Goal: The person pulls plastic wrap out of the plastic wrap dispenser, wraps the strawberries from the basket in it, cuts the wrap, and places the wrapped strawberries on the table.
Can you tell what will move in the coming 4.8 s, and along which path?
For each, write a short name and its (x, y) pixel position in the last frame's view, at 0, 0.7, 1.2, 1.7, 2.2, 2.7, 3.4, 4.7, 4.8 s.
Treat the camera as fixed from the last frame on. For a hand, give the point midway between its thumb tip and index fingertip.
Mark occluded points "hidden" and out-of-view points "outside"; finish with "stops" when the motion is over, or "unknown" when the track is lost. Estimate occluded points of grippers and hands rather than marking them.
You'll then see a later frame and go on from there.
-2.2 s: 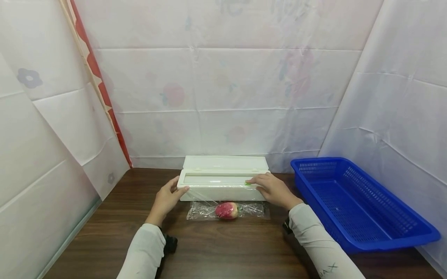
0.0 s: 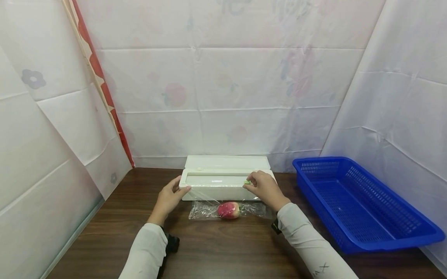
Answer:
green slide cutter: (248, 183) (246, 183) (244, 182) (241, 183) (237, 183) stops
right hand: (240, 185) (239, 185) (238, 185) (236, 185) (234, 185) (233, 185) (233, 181) (227, 185) (227, 185)

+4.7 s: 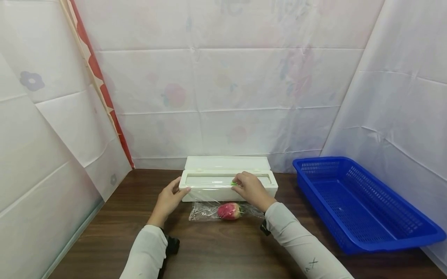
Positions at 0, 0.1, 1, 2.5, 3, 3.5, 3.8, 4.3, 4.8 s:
green slide cutter: (234, 184) (234, 184) (231, 183) (228, 184) (223, 184) stops
right hand: (227, 186) (227, 186) (225, 187) (223, 186) (222, 186) (220, 184) (219, 185) (213, 184) (213, 186)

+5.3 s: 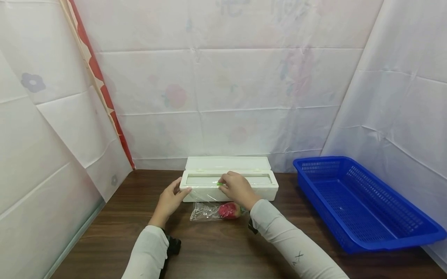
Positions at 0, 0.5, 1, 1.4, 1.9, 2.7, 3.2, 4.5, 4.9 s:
green slide cutter: (220, 184) (216, 184) (214, 184) (210, 184) (209, 184) (208, 183) (208, 184) (204, 184) (202, 184)
right hand: (213, 187) (211, 186) (210, 186) (208, 186) (206, 185) (205, 184) (201, 186) stops

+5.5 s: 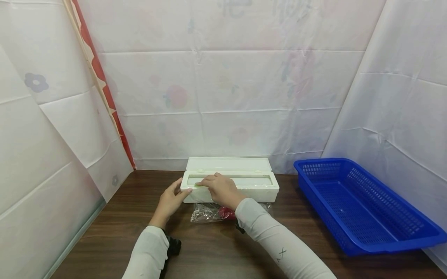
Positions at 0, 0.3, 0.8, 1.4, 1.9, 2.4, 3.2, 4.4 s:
green slide cutter: (198, 185) (198, 185) (197, 185) (197, 185) (197, 185) (196, 185) (191, 184) (186, 184)
right hand: (196, 186) (196, 186) (194, 184) (189, 186) (190, 187) (189, 187) stops

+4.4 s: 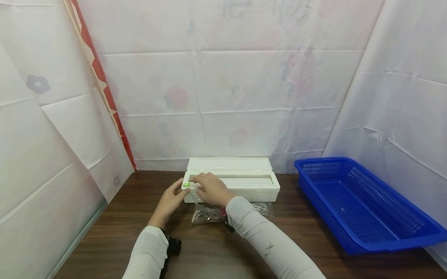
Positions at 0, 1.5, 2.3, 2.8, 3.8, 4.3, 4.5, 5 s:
strawberry in clear plastic wrap: (224, 214) (224, 214) (232, 210) (232, 212) (232, 222) stops
left hand: (180, 183) (208, 195) (221, 211) (222, 215) (217, 225) (221, 223) (225, 220) (224, 220)
right hand: (188, 184) (232, 194) (228, 211) (228, 215) (230, 220) stops

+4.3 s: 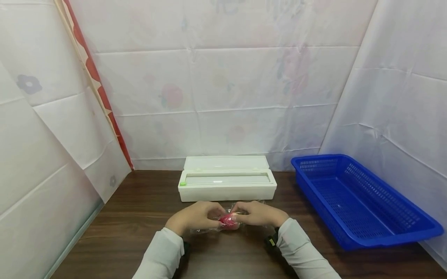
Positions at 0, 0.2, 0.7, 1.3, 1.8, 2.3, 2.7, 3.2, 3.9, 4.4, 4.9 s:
strawberry in clear plastic wrap: (229, 221) (229, 221) (229, 220) (229, 220) (226, 217) (225, 215) (226, 214) (227, 215) (228, 213) (228, 210) (227, 205)
left hand: (217, 221) (221, 219) (221, 219) (220, 216) (216, 216) (211, 212) (218, 216) (218, 216) (221, 212) (222, 206) (223, 205)
right hand: (226, 219) (226, 218) (227, 217) (224, 212) (224, 218) (224, 214) (224, 211) (222, 214) (222, 213) (220, 207) (223, 199)

